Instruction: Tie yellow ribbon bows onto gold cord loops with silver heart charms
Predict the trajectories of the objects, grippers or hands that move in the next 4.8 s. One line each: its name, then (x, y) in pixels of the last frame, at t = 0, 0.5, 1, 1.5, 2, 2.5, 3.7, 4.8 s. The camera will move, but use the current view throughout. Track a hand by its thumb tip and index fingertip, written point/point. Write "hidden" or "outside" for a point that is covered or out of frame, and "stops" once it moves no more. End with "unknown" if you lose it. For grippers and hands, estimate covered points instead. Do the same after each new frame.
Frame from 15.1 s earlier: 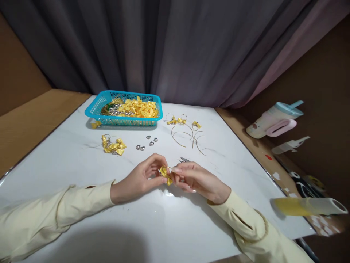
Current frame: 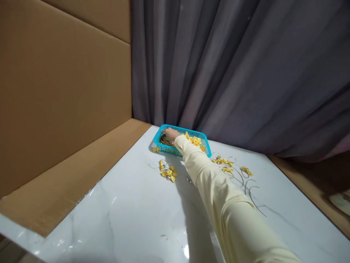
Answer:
gold cord bundle with green tie: (165, 139) (176, 125) (178, 156) (179, 158) (192, 151) (192, 150) (187, 146) (169, 140)
small bunch of loose gold cords: hidden hidden hidden hidden hidden hidden (242, 141) (212, 210)
right hand: (163, 136)/(163, 133) (173, 121)/(174, 119) (177, 159)/(189, 173) (188, 160)/(183, 172) (206, 151)/(204, 159) (209, 150)/(207, 157) (242, 140)/(236, 141) (223, 181)/(218, 185)

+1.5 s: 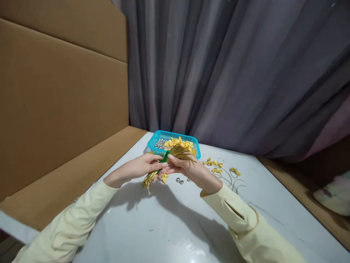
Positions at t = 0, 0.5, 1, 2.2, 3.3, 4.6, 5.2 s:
gold cord bundle with green tie: (166, 157) (177, 150) (178, 150) (174, 147) (163, 144) stops
small bunch of loose gold cords: hidden hidden hidden (221, 141) (201, 208) stops
left hand: (170, 164)/(164, 172) (189, 152)/(181, 165) (189, 150)/(184, 158) (185, 149)/(176, 154) (179, 129)/(178, 132) (183, 219)/(172, 221) (182, 182)/(181, 185)
right hand: (168, 155)/(165, 166) (184, 148)/(185, 156) (188, 148)/(188, 155) (215, 139)/(213, 140) (206, 177)/(202, 181) (216, 186)/(212, 197) (285, 247)/(246, 215)

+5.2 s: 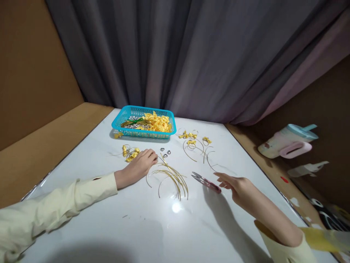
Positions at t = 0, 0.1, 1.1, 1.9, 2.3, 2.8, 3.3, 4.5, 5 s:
single gold cord: hidden hidden (214, 157) (218, 153) (213, 155) (210, 154) (202, 150) (198, 169) (194, 158)
left hand: (157, 160)/(157, 163) (157, 160)/(157, 163) (203, 161)/(201, 156) (205, 157)/(210, 157) (202, 154)/(205, 151) (206, 155)/(211, 157) (203, 145)/(210, 155) (204, 169)/(194, 179) (195, 154)/(195, 159)
right hand: (240, 192)/(214, 176) (244, 192)/(219, 175) (217, 155)/(221, 159) (220, 153)/(227, 154) (216, 157)/(222, 157) (212, 158)/(213, 158) (199, 171)/(186, 154) (199, 173)/(200, 174) (197, 158)/(199, 171)

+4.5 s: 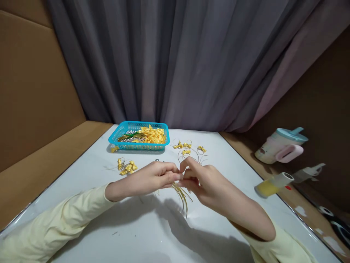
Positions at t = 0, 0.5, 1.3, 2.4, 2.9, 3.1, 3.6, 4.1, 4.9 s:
single gold cord: (181, 175) (177, 166) (182, 170) (178, 168) (177, 165) (176, 165) (177, 161) (178, 163) (176, 171)
left hand: (185, 175)/(177, 186) (177, 161)/(177, 166) (176, 172)/(186, 168) (174, 166)/(176, 172) (176, 164)/(172, 175) (178, 161)/(174, 173) (175, 165)/(175, 166) (173, 176)/(180, 164) (173, 174)/(176, 176)
right hand: (183, 180)/(183, 180) (180, 165)/(183, 178) (186, 165)/(188, 177) (181, 172)/(178, 173) (183, 168)/(174, 172) (183, 168)/(175, 168) (183, 168)/(176, 170) (182, 172)/(174, 173) (182, 173)/(174, 177)

